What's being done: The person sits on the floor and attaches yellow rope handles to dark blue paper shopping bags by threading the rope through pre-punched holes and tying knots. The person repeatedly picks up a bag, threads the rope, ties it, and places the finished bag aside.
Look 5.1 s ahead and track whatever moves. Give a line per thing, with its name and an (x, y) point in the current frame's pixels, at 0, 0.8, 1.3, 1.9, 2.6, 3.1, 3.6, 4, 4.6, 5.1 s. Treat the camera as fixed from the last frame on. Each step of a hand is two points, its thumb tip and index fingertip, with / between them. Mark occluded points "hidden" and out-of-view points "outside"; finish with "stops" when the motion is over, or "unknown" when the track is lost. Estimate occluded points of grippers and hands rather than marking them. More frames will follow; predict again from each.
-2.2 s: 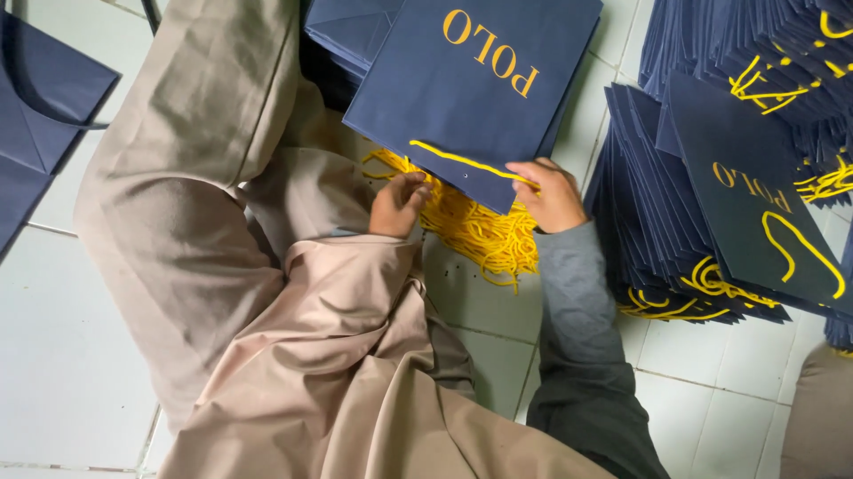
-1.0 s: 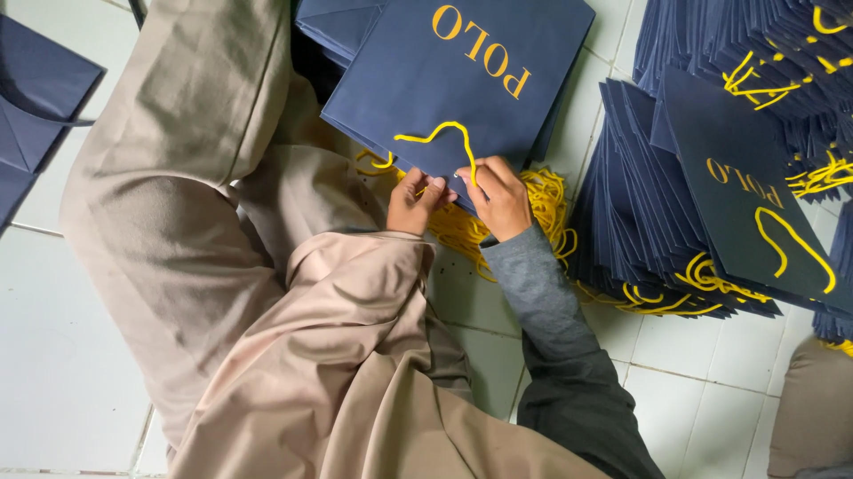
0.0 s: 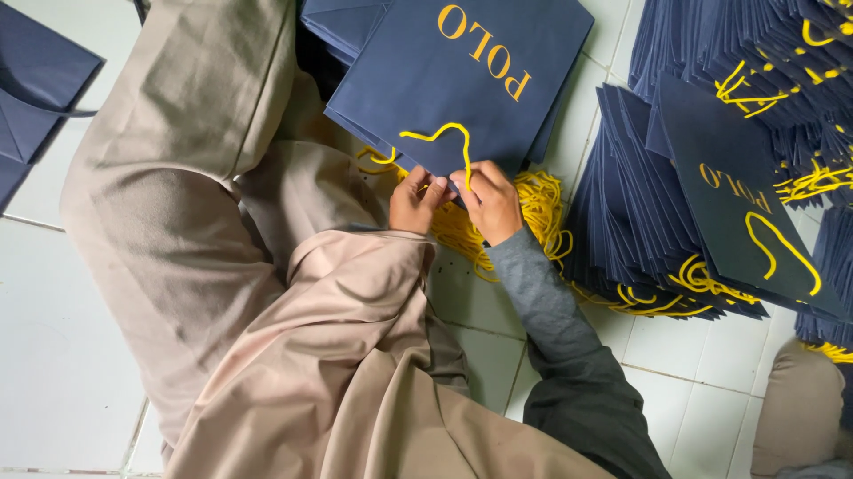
dark blue POLO paper bag: (461, 82) (461, 79) (470, 81) (471, 77) (507, 49) stops
yellow rope handle: (449, 125) (454, 108) (453, 111) (448, 116) (448, 120) (451, 120) (431, 119) stops
left hand: (439, 179)/(442, 173) (436, 180)/(445, 170) (437, 184)/(440, 178) (442, 185)/(439, 165) (426, 213)/(428, 206) (445, 208)/(444, 196) (428, 186)/(429, 183) (425, 184)/(427, 181) (429, 183)/(426, 178) (412, 177)/(415, 179)
right hand: (458, 180)/(453, 178) (462, 172)/(459, 166) (452, 179)/(455, 176) (454, 195)/(473, 153) (451, 213)/(440, 201) (450, 215)/(445, 209) (439, 178)/(444, 171) (431, 182)/(434, 174) stops

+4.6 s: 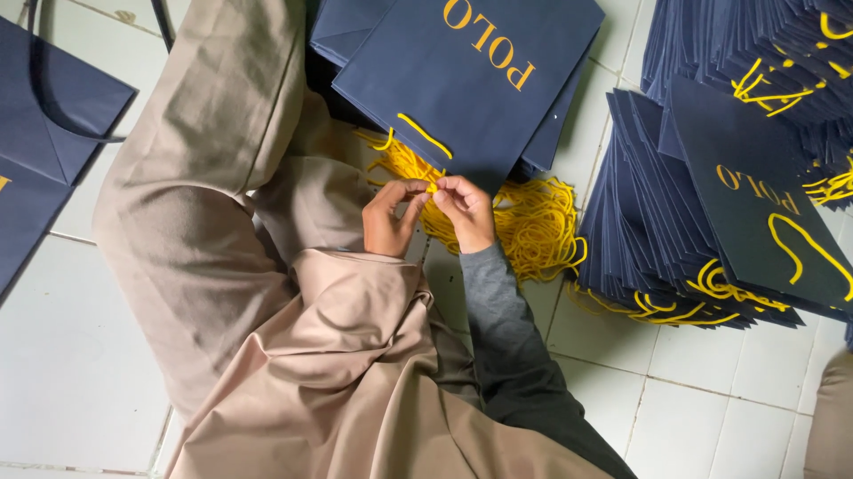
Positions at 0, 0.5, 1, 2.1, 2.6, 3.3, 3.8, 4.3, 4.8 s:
dark blue POLO paper bag: (469, 64) (469, 64) (469, 64) (469, 64) (469, 64) (469, 64) (469, 87) stops
yellow rope handle: (425, 134) (425, 134) (423, 137) (425, 136) (434, 135) (437, 140) (438, 149) (420, 147) (402, 162)
left hand: (428, 193)/(425, 189) (412, 188)/(415, 190) (433, 199)/(424, 188) (439, 210)/(432, 208) (441, 197)/(422, 181) (408, 169)/(407, 168) (402, 167)/(404, 160) (398, 167)/(398, 162) (396, 164)/(392, 163)
right hand: (434, 192)/(434, 186) (429, 195)/(433, 191) (433, 192)/(428, 193) (448, 188)/(443, 193) (468, 183)/(464, 188) (417, 195)/(422, 185) (410, 159)/(403, 160) stops

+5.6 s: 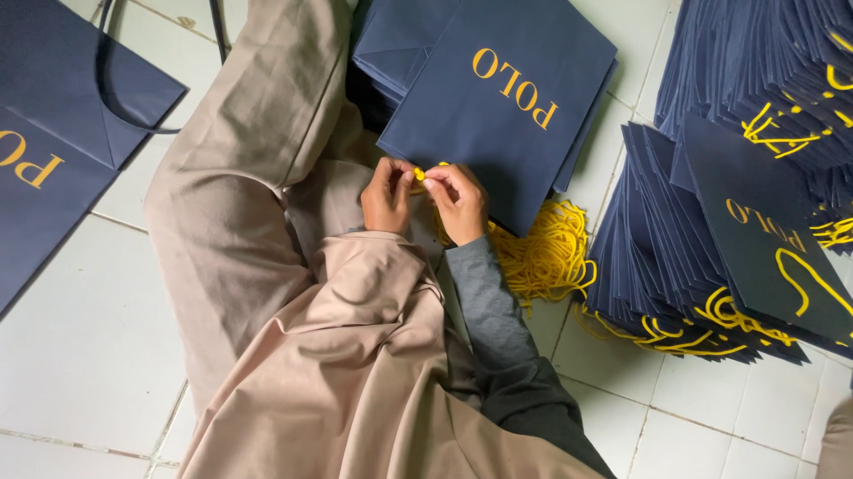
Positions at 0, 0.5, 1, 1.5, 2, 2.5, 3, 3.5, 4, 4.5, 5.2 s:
dark blue POLO paper bag: (498, 106) (504, 104) (509, 101) (509, 101) (509, 101) (507, 106) (504, 122) (507, 124) (507, 130) (592, 136) (801, 230)
yellow rope handle: (421, 173) (458, 168) (477, 176) (477, 176) (480, 175) (459, 179) (478, 171) (494, 139) (823, 249) stops
left hand: (409, 170)/(410, 171) (436, 182)/(424, 165) (427, 190)/(423, 181) (435, 207)/(428, 206) (431, 209)/(425, 205) (433, 189)/(432, 180) (447, 185)/(433, 173) (451, 193)/(438, 187) (412, 165)/(419, 178) (446, 190)/(451, 182) (712, 300)/(718, 260)
right hand: (429, 179)/(429, 172) (439, 179)/(429, 174) (448, 187)/(452, 186) (442, 185)/(436, 192) (441, 181)/(437, 185) (449, 189)/(459, 177) (497, 187)/(513, 148) (523, 155)/(514, 123) (524, 251)/(516, 244) (625, 284)/(661, 254) (827, 362)/(822, 353)

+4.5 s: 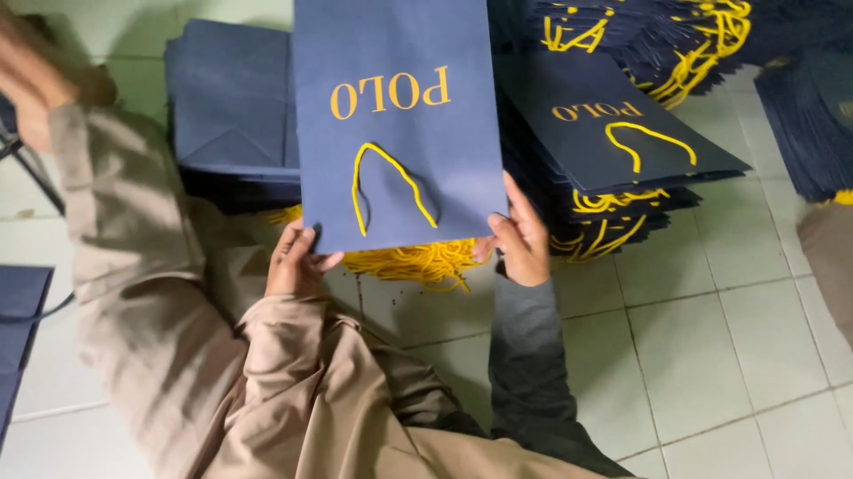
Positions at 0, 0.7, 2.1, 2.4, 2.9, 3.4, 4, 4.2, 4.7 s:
dark blue POLO paper bag: (397, 113) (621, 85) stops
dark blue POLO paper bag: (243, 96) (243, 96) (326, 107) (311, 109) (305, 119) (301, 142) (294, 139) stops
yellow rope handle: hidden hidden hidden hidden hidden (410, 282) (408, 258) (404, 238) (378, 264)
left hand: (308, 229)/(312, 220) (574, 187)/(563, 150) (378, 201)/(368, 193) (333, 209)/(311, 200) (307, 236)/(281, 220) (289, 224)/(269, 229) (398, 275)/(406, 268) (343, 261)/(353, 256) (360, 270)/(361, 260)
right hand: (493, 219)/(508, 175) (721, 176)/(721, 168) (377, 190)/(382, 164) (362, 232)/(351, 211) (432, 161)/(439, 142) (418, 249)/(416, 244) (421, 264)/(418, 252) (460, 231)/(459, 220) (388, 278)/(386, 253)

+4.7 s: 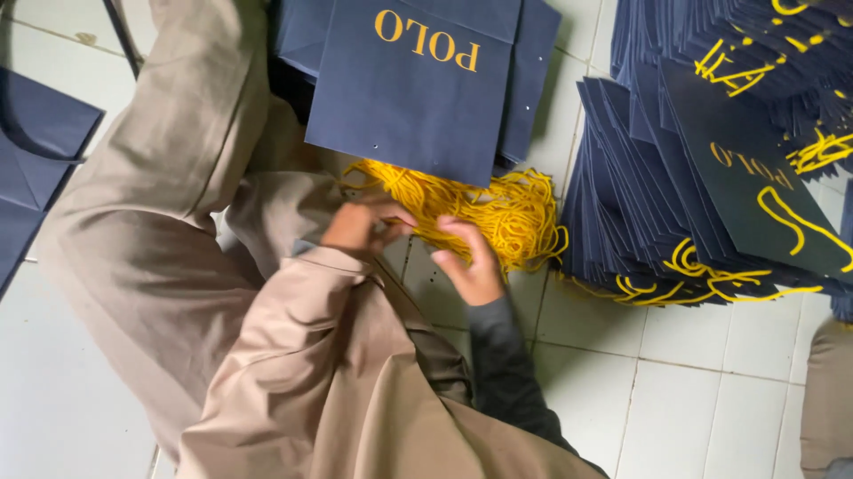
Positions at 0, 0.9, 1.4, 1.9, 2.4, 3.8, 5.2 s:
dark blue POLO paper bag: (416, 64) (418, 56) (421, 59) (400, 86) (398, 88) (413, 75) (418, 69)
yellow rope handle: (429, 233) (427, 142) (425, 150) (393, 182) hidden (403, 141) (436, 141)
left hand: (409, 231)/(414, 223) (381, 175)/(368, 160) (389, 153)/(383, 144) (375, 189)/(374, 184) (372, 190)/(374, 182) (410, 215)/(408, 212) (379, 192)/(362, 171)
right hand: (433, 251)/(441, 225) (415, 142)/(416, 135) (414, 152)/(413, 144) (379, 176)/(371, 170) (371, 178)/(364, 175) (395, 177)/(397, 163) (492, 167)/(492, 174)

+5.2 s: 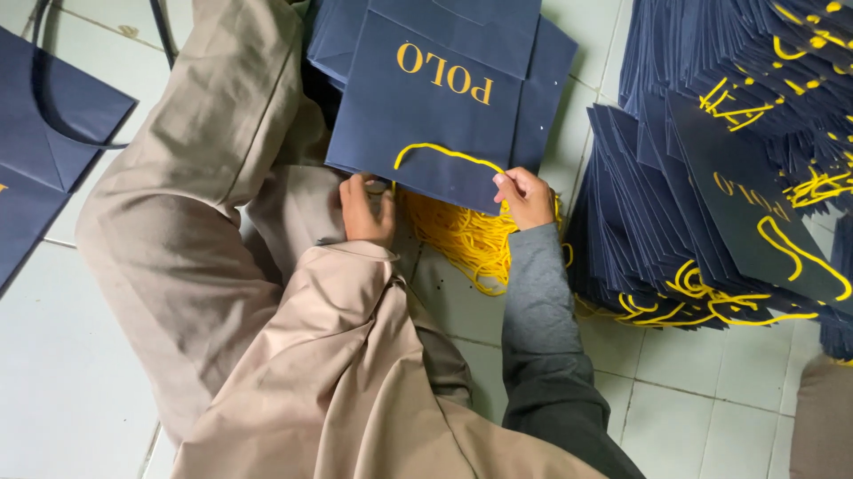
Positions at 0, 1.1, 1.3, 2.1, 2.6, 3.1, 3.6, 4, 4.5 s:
dark blue POLO paper bag: (437, 82) (416, 79) stops
yellow rope handle: (446, 152) (400, 127) (397, 124) (393, 126) (390, 121) (390, 117) (391, 119) (391, 125) (401, 120)
left hand: (389, 197)/(375, 175) (409, 186)/(404, 183) (406, 183)/(401, 178) (408, 188)/(403, 179) (408, 187)/(400, 178) (412, 187)/(402, 177) (418, 180)/(410, 171) (420, 190)/(408, 165) (426, 187)/(421, 174)
right hand: (498, 179)/(497, 185) (447, 179)/(430, 173) (432, 183)/(427, 172) (435, 188)/(430, 185) (431, 179)/(425, 173) (424, 172)/(420, 170) (423, 178)/(423, 178) (423, 188)/(419, 176) (429, 182)/(432, 180)

